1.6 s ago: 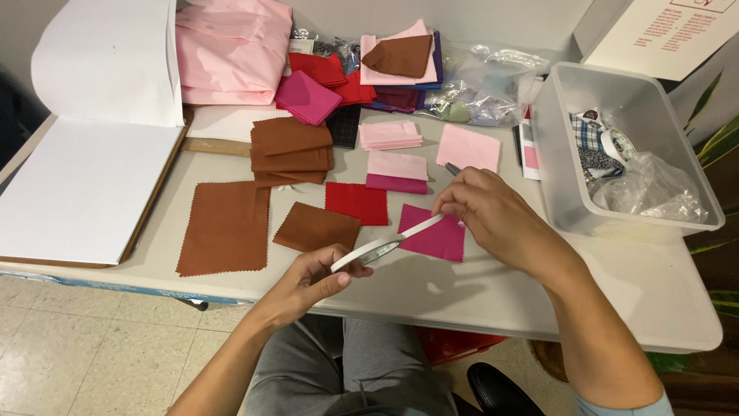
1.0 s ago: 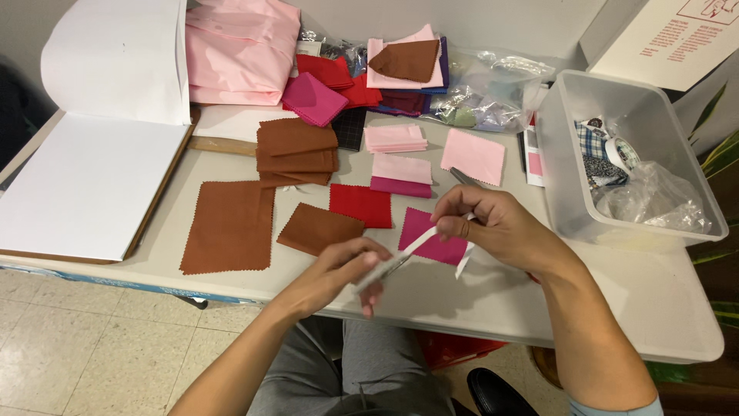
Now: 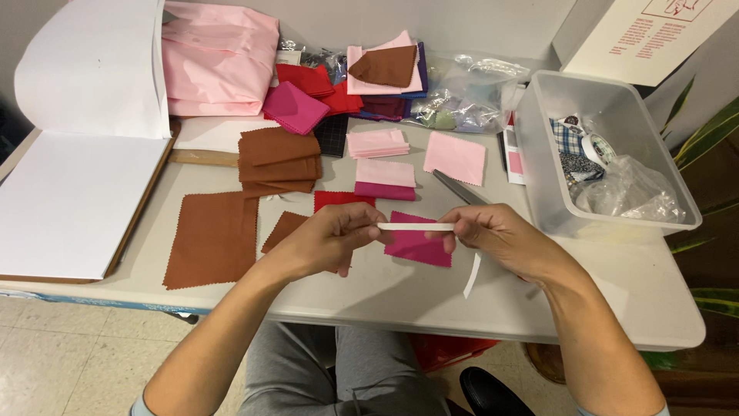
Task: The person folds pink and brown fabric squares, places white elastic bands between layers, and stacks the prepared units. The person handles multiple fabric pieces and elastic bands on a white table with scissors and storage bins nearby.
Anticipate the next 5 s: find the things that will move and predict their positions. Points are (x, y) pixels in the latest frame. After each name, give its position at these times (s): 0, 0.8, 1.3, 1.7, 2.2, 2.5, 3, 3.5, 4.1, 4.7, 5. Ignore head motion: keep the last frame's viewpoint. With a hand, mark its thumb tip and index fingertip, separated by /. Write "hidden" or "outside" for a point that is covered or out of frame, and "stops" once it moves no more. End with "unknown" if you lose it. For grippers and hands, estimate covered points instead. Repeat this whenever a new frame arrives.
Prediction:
white tape roll: (344, 237) (361, 210) (360, 206) (363, 211) (364, 212) (364, 213) (365, 213) (364, 214) (352, 219) stops
left hand: (375, 234)/(388, 232) (362, 224)/(388, 212) (367, 238)/(378, 238) (364, 241)/(378, 241) (363, 243)/(377, 242) (361, 244)/(379, 243) (360, 244)/(378, 242) (359, 246)/(378, 243) (358, 251)/(373, 246) (431, 240)/(426, 235) (428, 235)/(424, 229)
right hand: (450, 215)/(432, 236) (460, 240)/(451, 234) (455, 250)/(443, 256) (445, 255)/(441, 259) (442, 257)/(442, 259) (442, 257)/(442, 260) (453, 261)/(442, 264) (463, 263)/(433, 262) (454, 240)/(440, 248) (431, 230)/(422, 225) (439, 234)/(441, 221)

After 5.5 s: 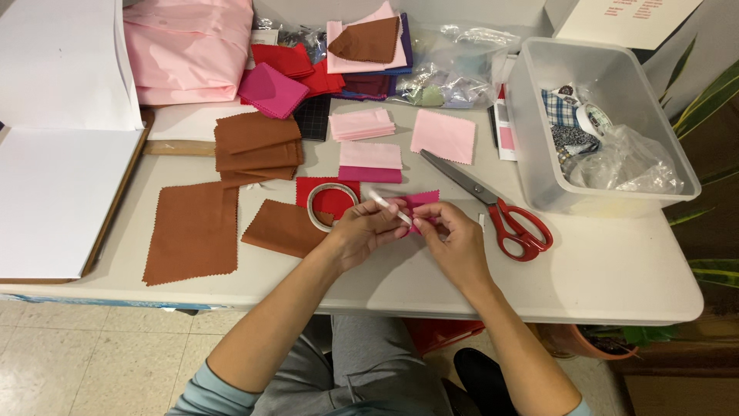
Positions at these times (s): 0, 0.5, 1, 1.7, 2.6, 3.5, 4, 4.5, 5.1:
left hand: (400, 207)/(404, 206) (373, 199)/(399, 201) (366, 199)/(395, 200) (363, 201)/(388, 203) (356, 201)/(371, 204) (341, 208)/(341, 233) (354, 213)/(355, 210) (351, 207)/(350, 211) (337, 192)/(341, 191)
right hand: (417, 218)/(415, 213) (420, 218)/(415, 210) (419, 219)/(414, 212) (422, 224)/(414, 216) (440, 237)/(430, 225) (449, 239)/(435, 218) (414, 240)/(408, 243) (412, 239)/(407, 242) (412, 244)/(409, 250)

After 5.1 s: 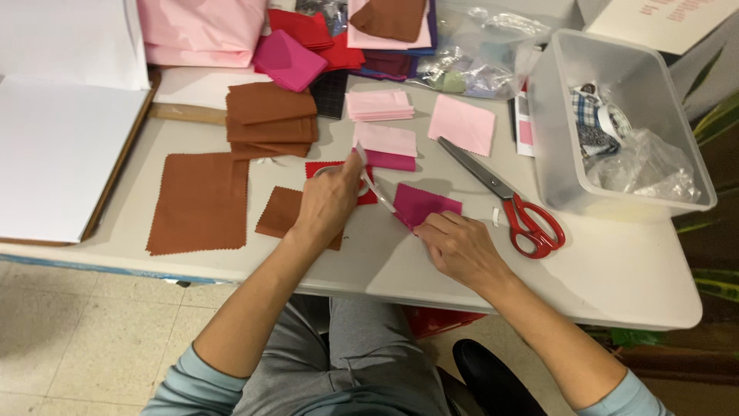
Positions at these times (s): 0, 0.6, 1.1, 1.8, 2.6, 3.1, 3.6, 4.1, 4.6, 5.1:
white tape roll: (339, 185) (360, 169) (349, 168) (391, 167) (418, 163) (412, 161) (396, 167) (434, 170) (466, 180) (460, 183)
magenta fabric square: (426, 209) (431, 208) (433, 207) (425, 221) (429, 227) (428, 227) (430, 226) (428, 228) (430, 225) (435, 226)
left hand: (353, 174)/(357, 173) (375, 187)/(370, 177) (366, 186)/(364, 182) (386, 208)/(394, 203) (399, 252)/(408, 237) (393, 242)/(396, 226) (401, 248)/(395, 230) (401, 258)/(394, 238) (391, 245)/(385, 232) (418, 254)/(408, 228)
right hand: (426, 234)/(422, 239) (426, 234)/(423, 235) (423, 231)/(424, 236) (396, 171)/(400, 168) (425, 172)/(426, 168) (419, 171)/(419, 167) (403, 176)/(405, 169) (441, 183)/(442, 176) (470, 192)/(474, 185) (463, 194)/(467, 187)

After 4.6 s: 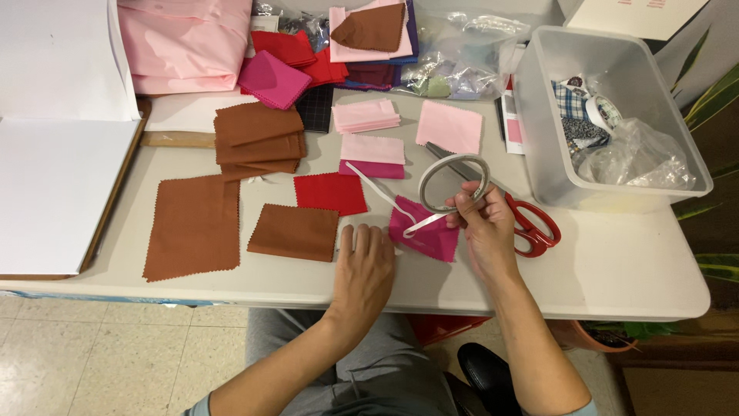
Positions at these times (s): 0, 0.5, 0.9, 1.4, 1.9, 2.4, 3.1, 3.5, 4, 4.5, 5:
white tape roll: (454, 184) (447, 187) (474, 190) (458, 186) (468, 184) (473, 187) (413, 192) (402, 199) (391, 184) (386, 180) (402, 189)
left hand: (386, 253)/(379, 240) (413, 260)/(401, 235) (410, 264)/(400, 236) (404, 246)/(402, 237) (400, 255)/(405, 247) (395, 257)/(402, 247) (416, 231)/(400, 208) (399, 212)/(405, 216) (390, 207)/(402, 216) (387, 203)/(406, 204) (400, 210)/(417, 213)
right hand: (459, 195)/(463, 188) (453, 197)/(457, 190) (479, 202)/(484, 194) (465, 198)/(470, 189) (476, 197)/(480, 189) (481, 201)/(485, 192) (428, 202)/(432, 192) (435, 212)/(451, 192) (430, 241)/(428, 235) (426, 225)/(429, 229) (431, 212)/(433, 228)

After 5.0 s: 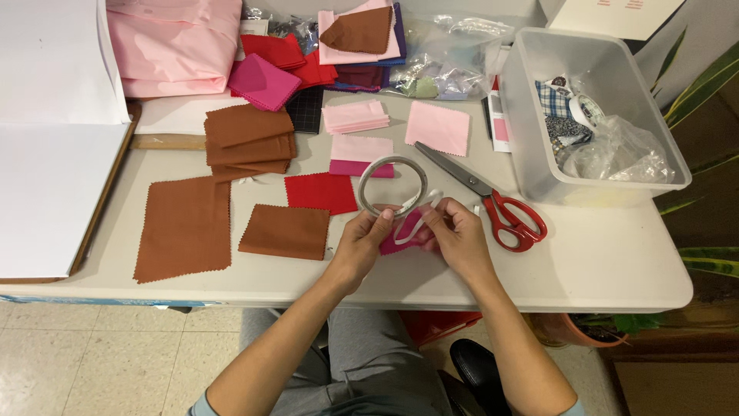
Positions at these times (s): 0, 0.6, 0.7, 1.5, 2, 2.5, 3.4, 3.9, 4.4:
white tape roll: (393, 187) (406, 194) (411, 202) (378, 227) (380, 228) (384, 228) (368, 227) (368, 229) (360, 227)
magenta fabric square: (405, 233) (406, 231) (407, 230) (402, 230) (410, 231) (418, 225) (415, 235) (420, 230) (423, 229)
left hand: (391, 207)/(408, 211) (400, 214)/(405, 223) (406, 223)/(411, 217) (385, 214)/(398, 202) (395, 224)/(401, 210) (405, 234)/(409, 215) (390, 227)/(404, 229) (394, 232)/(405, 232) (387, 226)/(393, 230)
right hand: (420, 209)/(424, 225) (417, 213)/(421, 217) (416, 212)/(420, 224) (401, 220)/(403, 209) (394, 227)/(400, 223) (404, 234)/(412, 212) (420, 235)/(423, 233) (425, 217)/(427, 230) (428, 233)/(430, 215)

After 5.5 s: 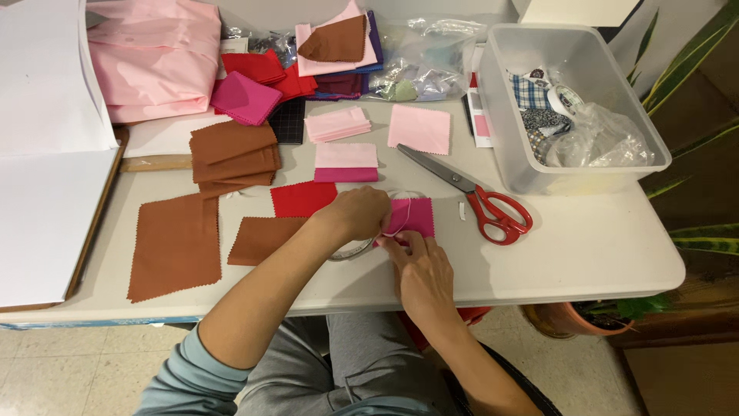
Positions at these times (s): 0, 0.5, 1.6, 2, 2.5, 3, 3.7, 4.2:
white tape roll: (351, 238) (352, 227) (348, 219) (348, 218) (351, 212) (322, 221) (278, 235) (286, 237)
left hand: (374, 233)/(381, 233) (378, 230)/(381, 224) (386, 222)/(384, 228) (383, 223)/(381, 229) (387, 217)/(385, 223) (389, 178)/(383, 188) (296, 199)/(292, 199) (312, 212)/(297, 204)
right hand: (393, 252)/(387, 244) (395, 251)/(383, 246) (404, 266)/(387, 250) (408, 270)/(390, 249) (406, 269)/(396, 238) (410, 265)/(387, 242) (405, 262)/(391, 238) (403, 260)/(391, 238)

